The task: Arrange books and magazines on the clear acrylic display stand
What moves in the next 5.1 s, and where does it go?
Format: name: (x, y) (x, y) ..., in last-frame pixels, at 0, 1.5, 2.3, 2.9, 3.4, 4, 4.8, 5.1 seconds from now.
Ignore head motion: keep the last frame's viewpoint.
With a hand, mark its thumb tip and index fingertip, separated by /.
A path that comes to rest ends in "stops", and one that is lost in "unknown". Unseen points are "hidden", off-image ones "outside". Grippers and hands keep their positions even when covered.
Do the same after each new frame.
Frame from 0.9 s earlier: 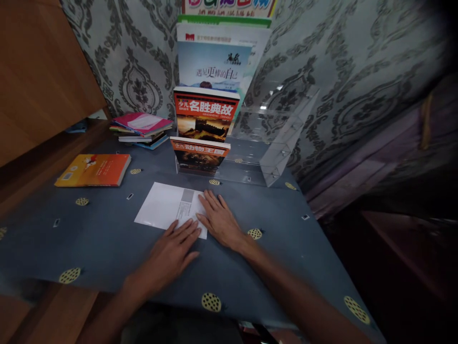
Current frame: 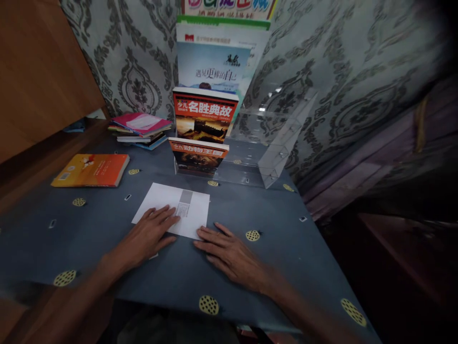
white booklet with gray markings: (173, 209) hidden (183, 225) (181, 224) (180, 223) (181, 225) (188, 216) (183, 216)
right hand: (206, 256)/(190, 244) (216, 196)/(207, 195) (157, 210)/(161, 190) (194, 191)/(191, 184) (191, 196)/(189, 184) (196, 199)/(189, 187) (167, 216)/(165, 201) (192, 207)/(196, 191)

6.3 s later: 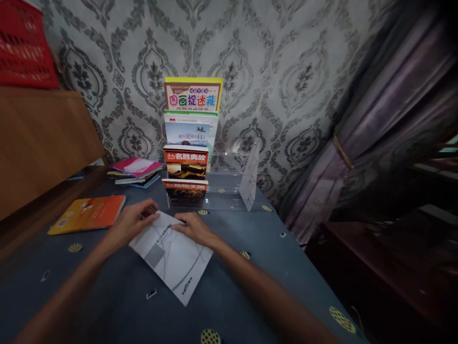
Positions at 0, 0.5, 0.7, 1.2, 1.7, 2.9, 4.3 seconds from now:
white booklet with gray markings: (173, 252) (184, 216) (185, 188) (190, 170) (187, 186) stops
left hand: (157, 214)/(155, 213) (171, 217)/(173, 218) (167, 191)/(171, 191) (173, 175)/(176, 173) (169, 188)/(170, 188) (170, 185)/(168, 183) (170, 184)/(167, 163)
right hand: (170, 227)/(175, 230) (195, 199)/(194, 204) (201, 183)/(196, 184) (208, 170)/(202, 171) (201, 183)/(201, 188) (204, 185)/(204, 187) (205, 181)/(204, 169)

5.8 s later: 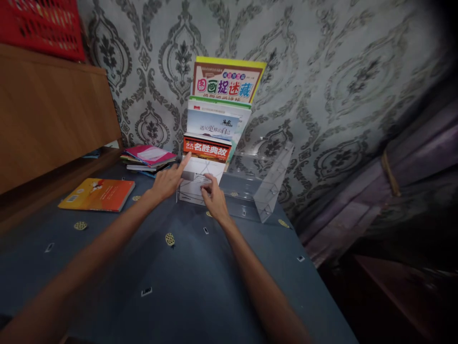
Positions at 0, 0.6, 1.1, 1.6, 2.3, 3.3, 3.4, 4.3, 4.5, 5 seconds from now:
white booklet with gray markings: (200, 181) (199, 180) (199, 180) (198, 182) (198, 192) stops
orange and yellow storybook: (99, 194) (99, 194) (97, 193) (95, 194) (98, 197) (153, 244) stops
left hand: (182, 179)/(188, 154) (175, 189)/(180, 171) (127, 198)/(117, 188) (124, 198)/(117, 189) (119, 208)/(119, 196) (171, 232)/(175, 222) (160, 223)/(165, 213) (138, 217)/(142, 208) (141, 220)/(143, 209) (165, 239)/(169, 224)
right hand: (203, 190)/(204, 175) (201, 190)/(202, 176) (199, 193)/(198, 179) (196, 194)/(193, 184) (186, 203)/(179, 196) (177, 217)/(170, 214) (177, 218)/(170, 214) (164, 236)/(172, 217) (165, 242)/(176, 219) (167, 240)/(176, 219)

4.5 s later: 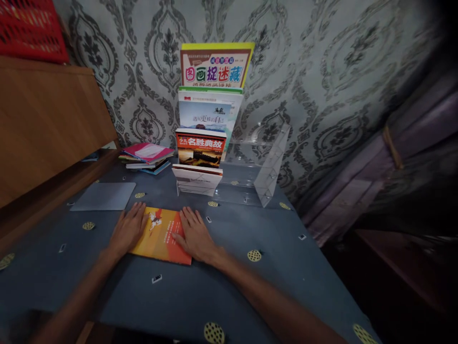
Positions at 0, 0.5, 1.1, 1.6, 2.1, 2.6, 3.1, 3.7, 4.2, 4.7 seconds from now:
orange and yellow storybook: (159, 234) (159, 234) (161, 237) (161, 256) (159, 255) (162, 253) (168, 244) (185, 250) (178, 252) (177, 249)
left hand: (145, 216)/(146, 205) (170, 232)/(173, 217) (155, 223)/(157, 211) (165, 270)/(171, 239) (170, 298)/(178, 253) (172, 283)/(184, 258) (195, 258)/(193, 246) (161, 205)/(161, 223) (158, 222)/(160, 215) (163, 227)/(167, 217)
right hand: (171, 234)/(179, 212) (173, 232)/(179, 212) (174, 237)/(179, 217) (180, 276)/(185, 240) (180, 283)/(179, 245) (182, 282)/(181, 246) (205, 245)/(191, 238) (203, 246)/(196, 239) (203, 237)/(207, 251) (184, 214)/(188, 229)

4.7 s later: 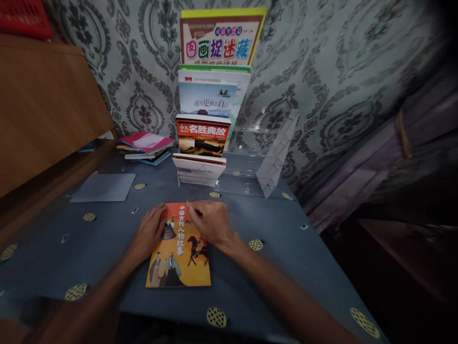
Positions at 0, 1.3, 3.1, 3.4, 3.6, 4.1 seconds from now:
orange and yellow storybook: (180, 242) (178, 243) (157, 206) stops
gray-blue notebook: (104, 187) (104, 187) (101, 188) (116, 195) (162, 222) (183, 248)
left hand: (164, 218)/(168, 208) (161, 217)/(165, 206) (133, 195)/(134, 196) (137, 203)/(145, 197) (188, 239)/(192, 227) (181, 223)/(185, 207)
right hand: (185, 205)/(190, 220) (174, 271)/(180, 232) (179, 277)/(173, 242) (183, 260)/(179, 228) (203, 227)/(197, 208) (206, 225)/(200, 209)

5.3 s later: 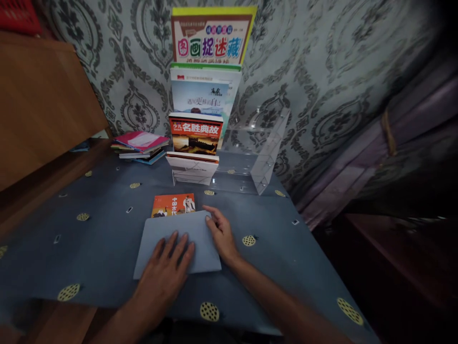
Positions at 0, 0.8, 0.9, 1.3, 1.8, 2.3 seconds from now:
gray-blue notebook: (178, 244) (175, 223) (176, 229) (172, 228) stops
left hand: (183, 266)/(195, 246) (159, 207)/(161, 203) (159, 215)/(156, 203) (158, 220)/(161, 207) stops
right hand: (205, 216)/(201, 207) (195, 224)/(204, 239) (192, 225)/(203, 239) (164, 234)/(160, 220) (163, 207)/(174, 192) (170, 249)/(178, 221)

